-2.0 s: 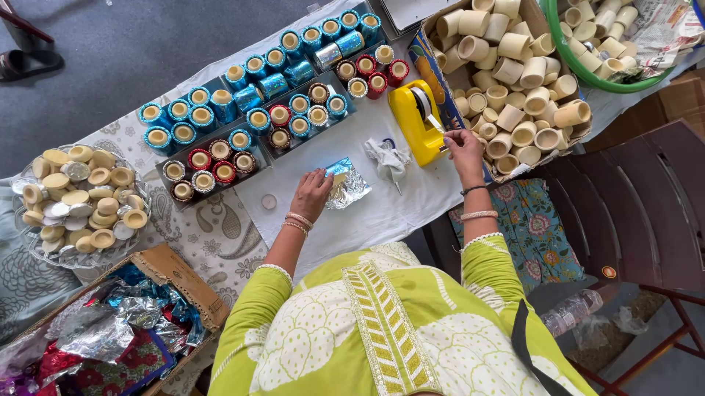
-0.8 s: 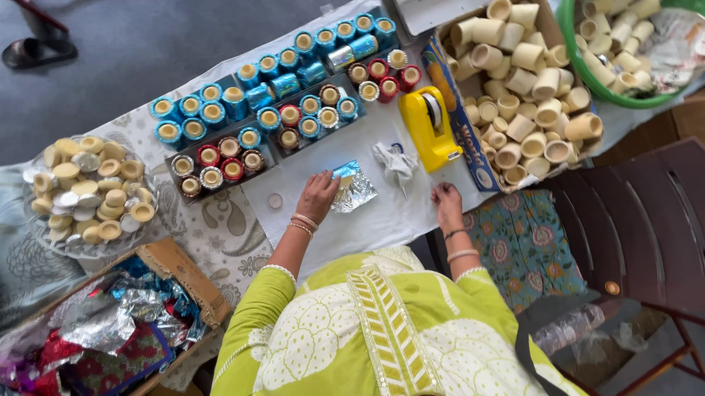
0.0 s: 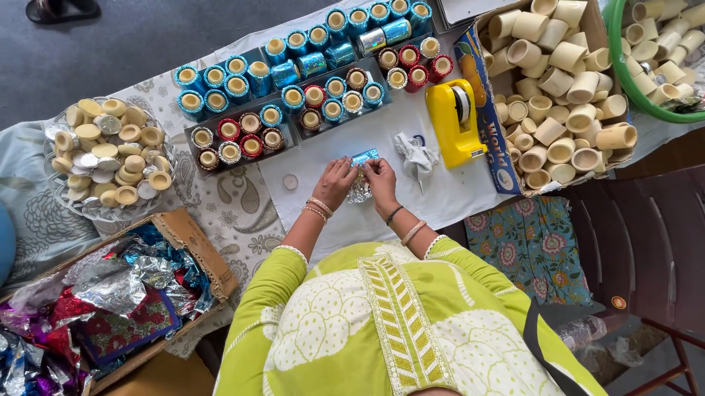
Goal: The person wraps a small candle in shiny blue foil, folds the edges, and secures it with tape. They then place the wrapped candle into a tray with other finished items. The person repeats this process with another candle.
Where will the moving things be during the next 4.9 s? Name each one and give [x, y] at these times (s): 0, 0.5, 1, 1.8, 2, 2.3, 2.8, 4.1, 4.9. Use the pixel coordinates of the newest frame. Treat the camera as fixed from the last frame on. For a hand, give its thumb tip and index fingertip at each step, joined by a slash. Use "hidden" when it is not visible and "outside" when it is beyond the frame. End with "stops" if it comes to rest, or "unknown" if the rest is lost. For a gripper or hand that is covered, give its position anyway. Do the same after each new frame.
left hand: [350, 176]/[356, 165] [350, 177]/[355, 167] [352, 175]/[354, 167] [352, 175]/[355, 164] [347, 176]/[355, 167] [357, 181]/[354, 166] [345, 170]/[349, 160] [336, 176]/[334, 170] [352, 187]/[361, 174]
right hand: [364, 164]/[365, 164] [360, 164]/[369, 163] [362, 167]/[373, 161] [371, 183]/[368, 177] [365, 173]/[362, 163] [365, 164]/[367, 159] [363, 162]/[363, 155] [362, 172]/[361, 161] [366, 171]/[362, 164]

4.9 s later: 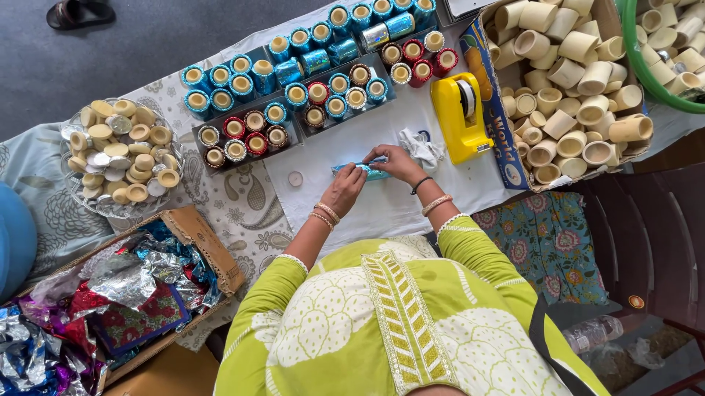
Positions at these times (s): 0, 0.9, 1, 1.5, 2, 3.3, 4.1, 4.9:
strip of clear tape: hidden hidden hidden hidden [476, 130] [432, 178] [367, 164] hidden
right hand: [369, 168]/[365, 161] [487, 147]/[492, 139] [480, 143]/[488, 134] [488, 138]/[489, 135] [483, 140]/[483, 136] [436, 178]/[437, 176] [370, 167]/[372, 167] [369, 168]/[380, 156]

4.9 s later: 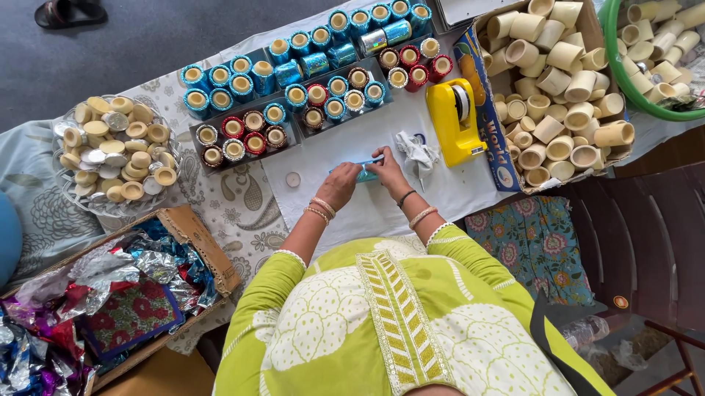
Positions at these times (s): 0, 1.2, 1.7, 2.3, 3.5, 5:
left hand: [353, 178]/[360, 169] [357, 188]/[329, 160] [365, 189]/[361, 163] [356, 178]/[355, 162] stops
right hand: [366, 169]/[376, 158] [365, 190]/[359, 163] [365, 191]/[369, 163] [358, 189]/[366, 159] [378, 169]/[381, 160] [365, 172]/[360, 162]

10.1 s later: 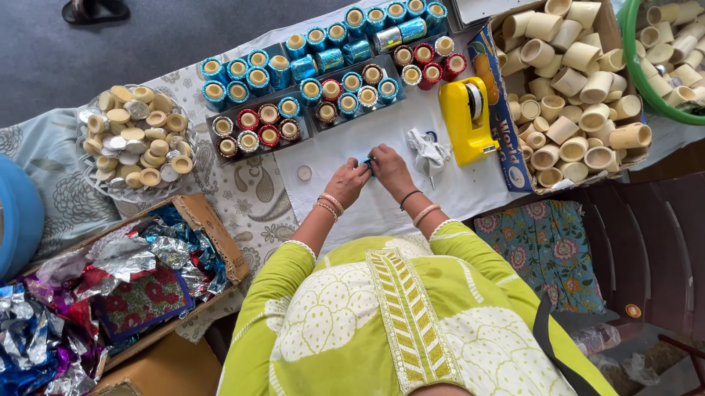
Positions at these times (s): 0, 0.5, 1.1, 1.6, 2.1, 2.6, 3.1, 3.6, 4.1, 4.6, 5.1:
left hand: [359, 179]/[366, 174] [359, 184]/[370, 175] [360, 176]/[364, 168] [363, 171]/[356, 163] [363, 179]/[370, 170] [364, 181]/[368, 181] [361, 181]/[368, 181] [360, 181]/[368, 179] [361, 171]/[355, 163] [366, 171]/[362, 166] [367, 174]/[360, 167]
right hand: [373, 160]/[373, 157] [376, 167]/[377, 159] [389, 176]/[379, 169] [380, 180]/[376, 175] [381, 182]/[372, 169] [381, 179]/[378, 174] [384, 176]/[377, 168] [385, 179]/[377, 172] [370, 169]/[369, 159] stops

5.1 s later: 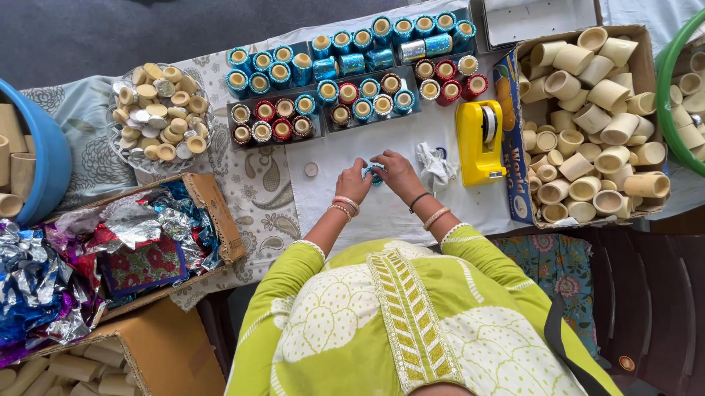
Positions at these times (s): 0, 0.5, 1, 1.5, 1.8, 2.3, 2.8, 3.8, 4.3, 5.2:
small candle in shiny blue foil: [373, 174] [373, 172] [376, 172] [377, 168] [377, 167] [382, 162] stops
left hand: [369, 173]/[364, 166] [369, 170]/[365, 165] [369, 171]/[366, 162] [359, 174]/[367, 167] [361, 175]/[371, 170] [372, 171]/[375, 166] [372, 169]/[381, 157] [366, 165]/[384, 160] [374, 153]/[374, 150] [373, 163]/[375, 158]
right hand: [375, 170]/[372, 160] [380, 166]/[382, 164] [376, 165]/[378, 156] [381, 162]/[385, 151] [380, 181]/[380, 170] [397, 163]/[388, 153] [387, 174]/[384, 155] [383, 170]/[383, 161] [384, 178]/[382, 176] [400, 169]/[402, 163]

